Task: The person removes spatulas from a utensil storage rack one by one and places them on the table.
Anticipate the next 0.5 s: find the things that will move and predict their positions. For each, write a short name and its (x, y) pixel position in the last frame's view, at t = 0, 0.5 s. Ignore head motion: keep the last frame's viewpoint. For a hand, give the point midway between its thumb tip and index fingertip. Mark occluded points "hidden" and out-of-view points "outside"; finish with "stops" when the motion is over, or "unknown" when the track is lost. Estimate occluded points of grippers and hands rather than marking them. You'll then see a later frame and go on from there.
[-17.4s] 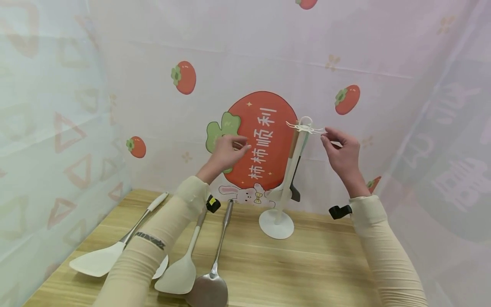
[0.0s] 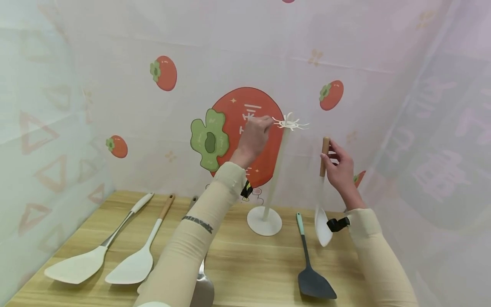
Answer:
white spatula with wooden handle: (321, 191) (334, 202)
right hand: (323, 146) (333, 155)

